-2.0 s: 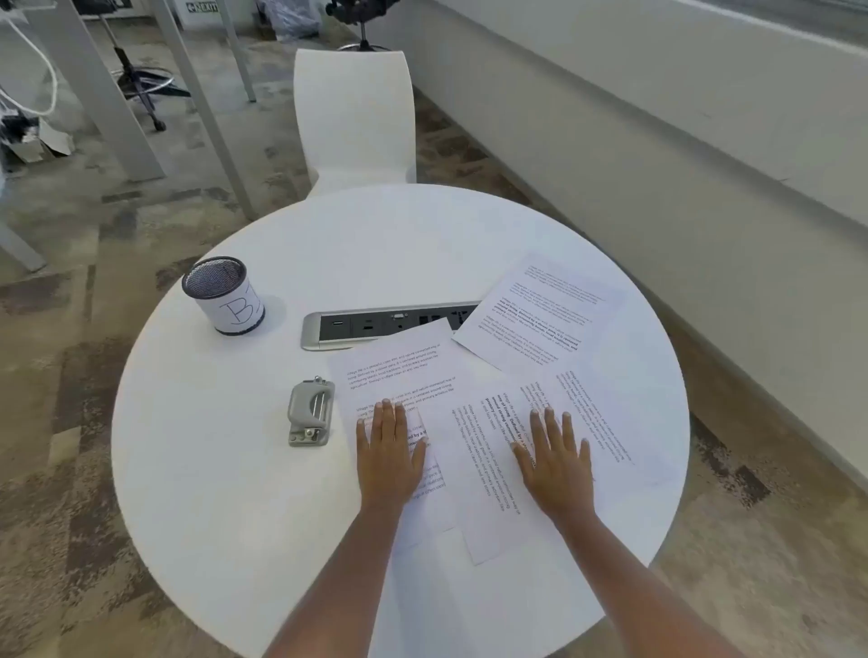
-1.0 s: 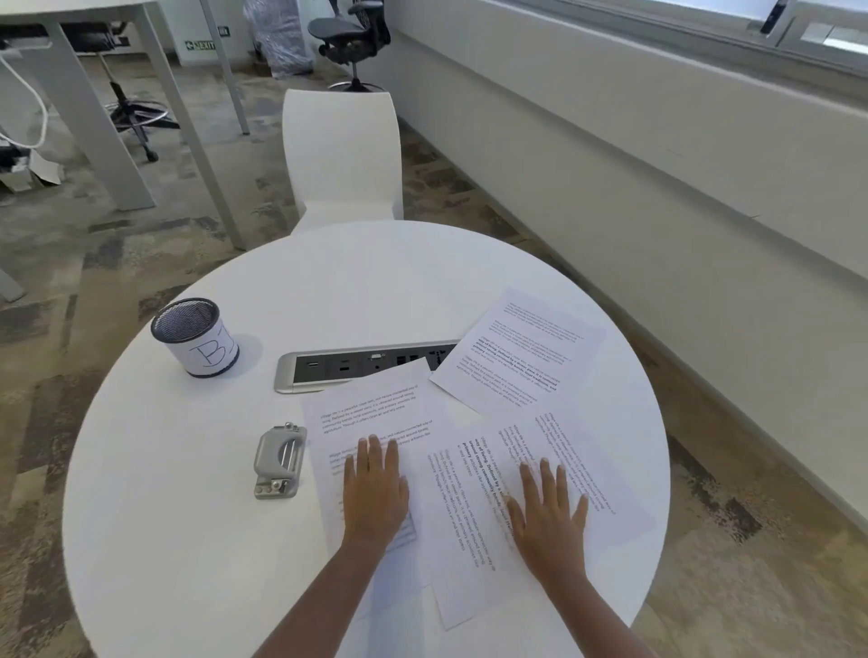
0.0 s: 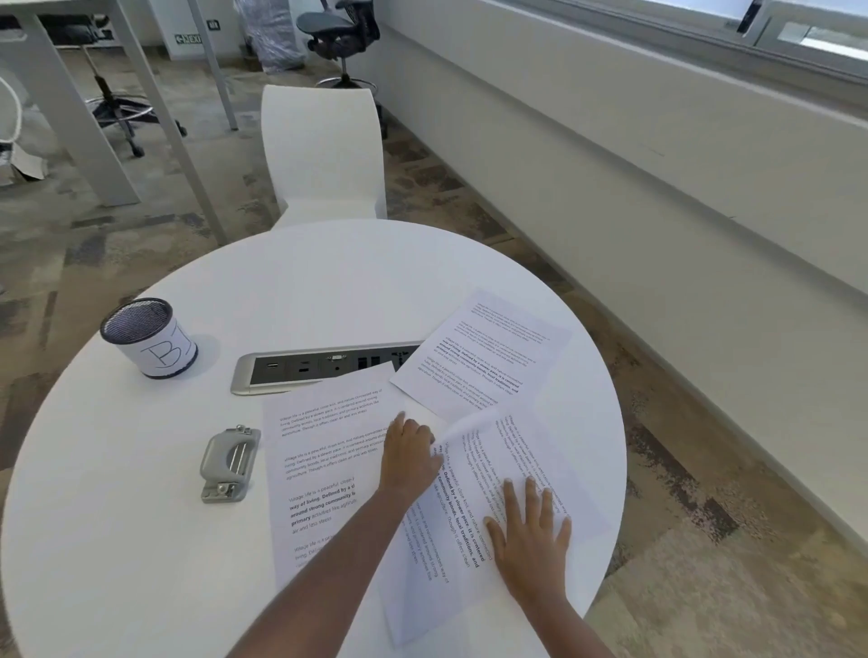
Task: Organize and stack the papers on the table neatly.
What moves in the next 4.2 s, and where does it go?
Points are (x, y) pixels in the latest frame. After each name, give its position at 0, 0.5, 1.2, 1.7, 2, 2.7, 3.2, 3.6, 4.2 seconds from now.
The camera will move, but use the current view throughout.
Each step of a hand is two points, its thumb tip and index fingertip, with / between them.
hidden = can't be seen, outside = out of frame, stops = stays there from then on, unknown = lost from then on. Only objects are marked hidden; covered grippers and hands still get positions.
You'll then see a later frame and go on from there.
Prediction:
printed paper sheet: (483, 357) (483, 357) (483, 357) (499, 410) (481, 441) (509, 438) (502, 440) (480, 458) (426, 471)
printed paper sheet: (481, 502) (417, 453) (374, 455) (374, 455) (374, 455) (369, 458) (379, 462) (376, 468) hidden
printed paper sheet: (330, 468) (330, 468) (330, 468) (330, 468) (330, 468) (267, 428) (286, 431) (309, 439) hidden
left hand: (441, 449)/(429, 434) (365, 436)/(350, 432) (320, 478)/(285, 453) (322, 472)/(288, 450) (321, 472)/(288, 450) (316, 480)/(268, 472) (331, 479)/(290, 466) (350, 481)/(304, 475) (356, 471)/(340, 482)
right hand: (497, 502)/(507, 528) (476, 480)/(490, 474) (477, 469)/(486, 446) (519, 472)/(557, 447) (497, 499)/(529, 439) (568, 491)/(600, 465) (568, 494)/(585, 460) (520, 504)/(567, 469) (506, 488)/(528, 472)

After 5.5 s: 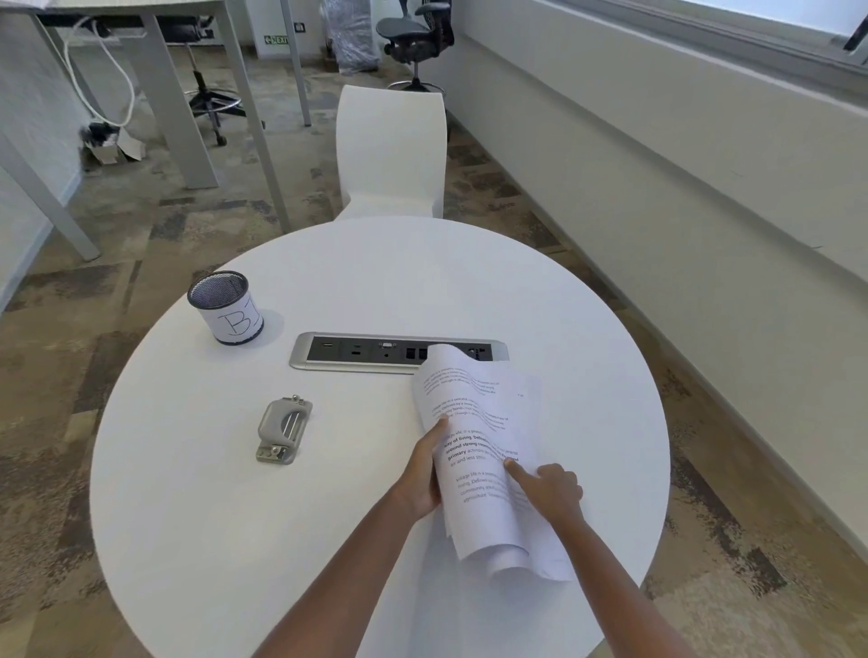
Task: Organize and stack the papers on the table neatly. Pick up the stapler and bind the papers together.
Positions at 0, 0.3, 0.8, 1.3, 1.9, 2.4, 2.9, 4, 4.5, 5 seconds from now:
printed paper sheet: (472, 459) (467, 463) (449, 448) (452, 334) (454, 367) (455, 369) (469, 407) (438, 378) (445, 393) (448, 393)
left hand: (453, 417)/(479, 428) (429, 445)/(423, 437) (378, 449)/(379, 434) (375, 359)/(375, 341) (374, 377)/(384, 361) (375, 383)/(380, 361) (405, 363)/(400, 334) (351, 392)/(349, 388) (364, 416)/(361, 406) (366, 415)/(359, 404)
right hand: (509, 457)/(534, 483) (504, 467)/(540, 475) (526, 468)/(539, 461) (520, 399)/(521, 403) (513, 405)/(510, 402) (531, 412)/(527, 423) (556, 364)/(541, 377) (520, 424)/(512, 415) (513, 445)/(511, 436) (519, 444)/(516, 434)

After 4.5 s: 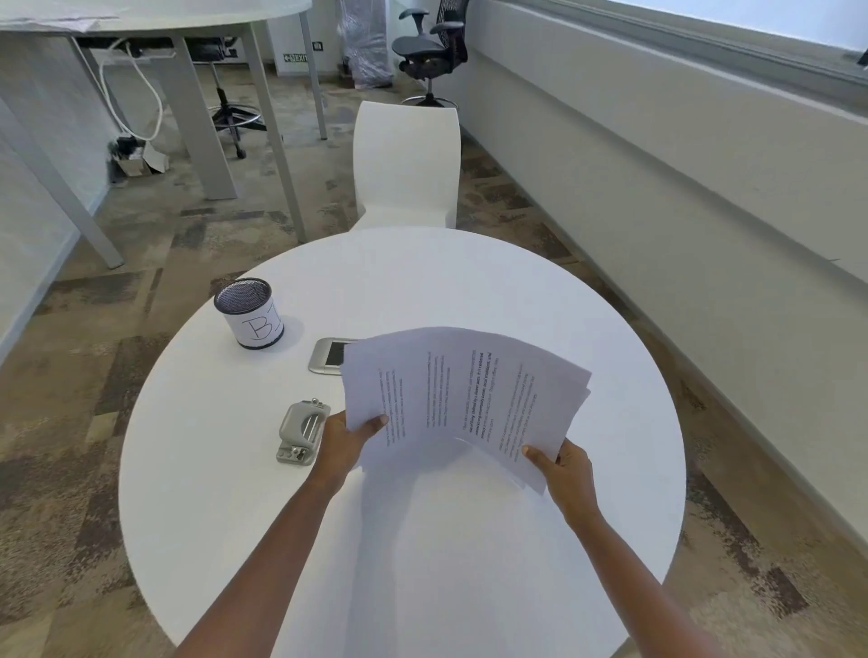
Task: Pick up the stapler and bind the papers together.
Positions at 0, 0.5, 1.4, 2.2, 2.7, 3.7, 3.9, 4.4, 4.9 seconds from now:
printed paper sheet: (461, 397) (464, 398) (469, 405) (461, 390) (473, 411) (470, 381) (475, 374) (452, 405) (428, 364)
left hand: (382, 418)/(379, 409) (385, 418)/(378, 407) (383, 414)/(377, 398) (393, 414)/(390, 404) (410, 437)/(410, 426) (388, 384)/(391, 358) (390, 383)/(399, 362) (377, 404)/(384, 389) (385, 417)/(378, 411)
right hand: (529, 450)/(526, 441) (534, 449)/(531, 439) (549, 437)/(552, 426) (537, 449)/(525, 462) (501, 467)/(503, 448) (532, 415)/(529, 399) (532, 412)/(527, 399) (534, 443)/(528, 437) (504, 432)/(491, 428)

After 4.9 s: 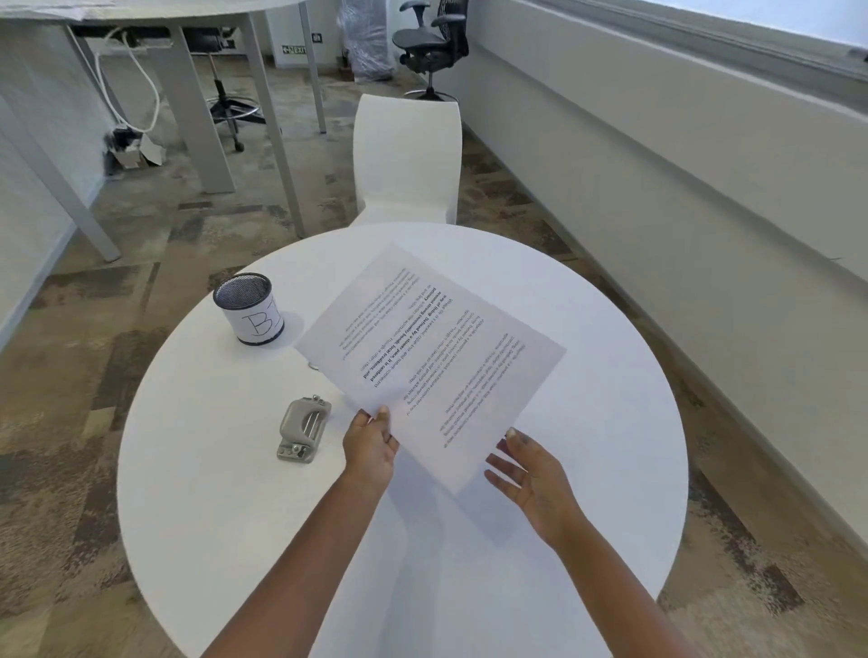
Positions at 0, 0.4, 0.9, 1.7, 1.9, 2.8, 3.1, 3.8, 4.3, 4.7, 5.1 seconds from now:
grey metal hole punch: (302, 427) (302, 427) (302, 427) (302, 427) (302, 427) (302, 427) (302, 427) (302, 427) (302, 428) (302, 426) (323, 435)
printed paper sheet: (431, 362) (433, 371) (451, 401) (475, 397) (478, 405) (468, 411) (472, 403) (479, 461) (469, 485) (466, 471) (451, 460)
left hand: (387, 415)/(380, 409) (403, 422)/(399, 421) (412, 440)/(411, 426) (367, 399)/(375, 388) (369, 410)/(370, 389) (370, 406)/(375, 391) (395, 444)/(399, 435) (281, 441)/(287, 428) (278, 438)/(287, 439) (295, 421)/(289, 429) (319, 430)/(304, 438)
right hand: (507, 431)/(494, 427) (526, 422)/(495, 428) (506, 456)/(509, 431) (563, 442)/(556, 426) (557, 449)/(558, 432) (564, 435)/(620, 430) (506, 463)/(499, 464) (528, 504)/(524, 483) (519, 511)/(514, 498) (520, 495)/(516, 483) (510, 479)/(503, 466)

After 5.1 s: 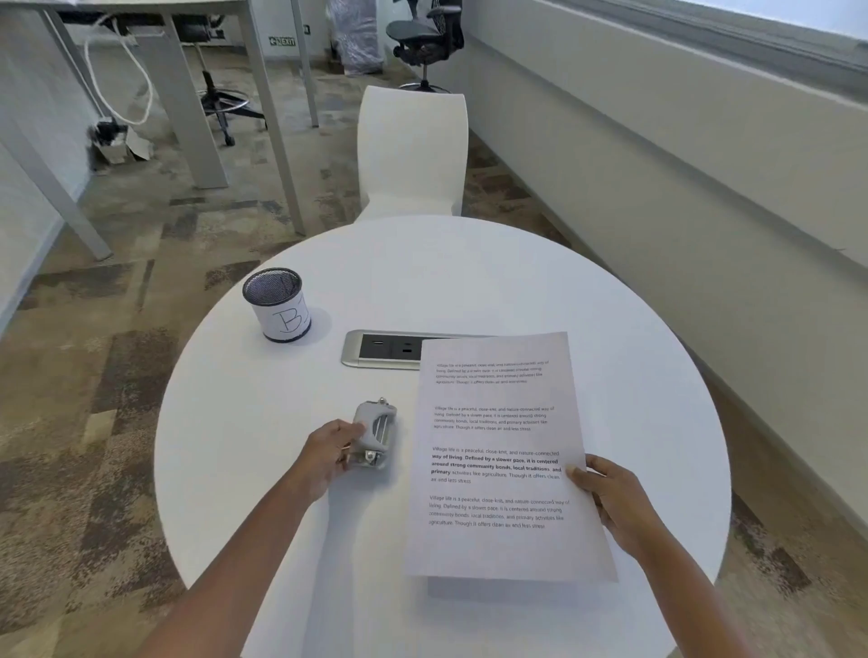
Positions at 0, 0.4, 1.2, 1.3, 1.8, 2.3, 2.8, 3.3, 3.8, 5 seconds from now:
grey metal hole punch: (373, 433) (389, 430) (407, 423) (408, 424) (416, 435) (419, 437) (419, 437) (422, 439) (356, 423) (338, 422)
printed paper sheet: (502, 454) (496, 458) (498, 447) (499, 448) (507, 444) (507, 447) (507, 445) (507, 451) (562, 447) (561, 453)
left hand: (365, 427)/(353, 436) (381, 433)/(383, 433) (402, 419)/(410, 415) (403, 420)/(412, 416) (412, 432)/(415, 432) (415, 433)/(416, 437) (416, 437)/(416, 431) (422, 436)/(423, 435) (354, 417)/(356, 418) (338, 421)/(316, 426)
right hand: (566, 472)/(556, 459) (561, 471)/(551, 459) (559, 453)/(551, 442) (561, 453)/(553, 444) (568, 456)/(561, 448) (570, 461)/(560, 452) (569, 461)/(562, 450) (569, 465)/(560, 453) (627, 471)/(621, 460) (625, 482)/(621, 470)

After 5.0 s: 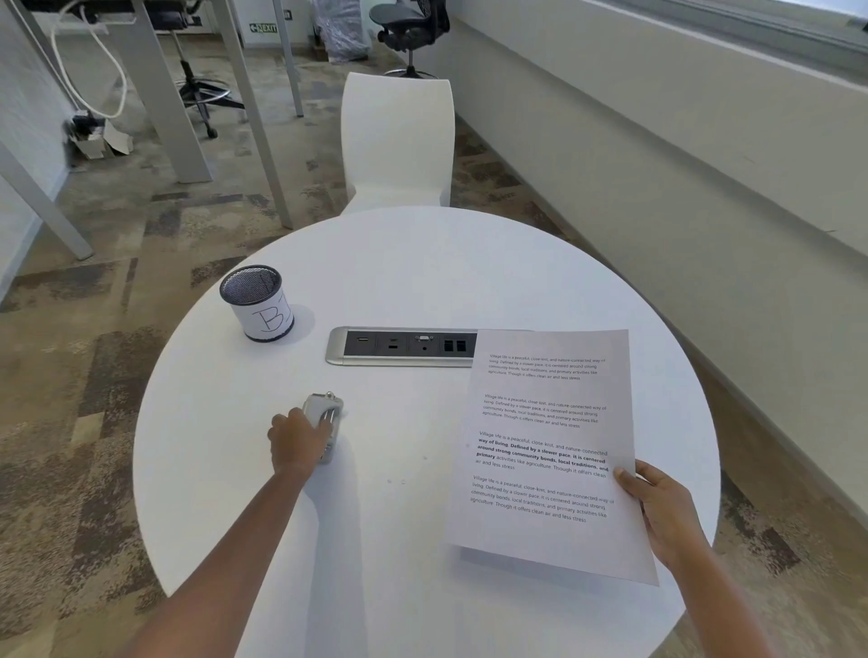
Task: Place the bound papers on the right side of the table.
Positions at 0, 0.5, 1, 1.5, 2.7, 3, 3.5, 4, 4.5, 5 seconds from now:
grey metal hole punch: (323, 422) (338, 409) (321, 428) stops
printed paper sheet: (549, 448) (546, 445) (537, 427) (559, 391) (612, 447) (618, 456) (619, 473) stops
left hand: (322, 421)/(300, 427) (342, 406)/(329, 385) (455, 421)/(454, 422) (472, 396)/(475, 389) (543, 447)/(544, 434) (544, 456)/(535, 418) (544, 467)/(546, 439) (537, 469)/(534, 441) (420, 478)/(423, 440) (307, 432)/(300, 426)
right hand: (614, 475)/(609, 464) (610, 473)/(606, 462) (609, 453)/(602, 444) (625, 426)/(619, 412) (673, 441)/(661, 436) (680, 453)/(674, 448) (683, 471)/(682, 448) (679, 464)/(674, 446) (566, 453)/(554, 449) (449, 452)/(441, 450)

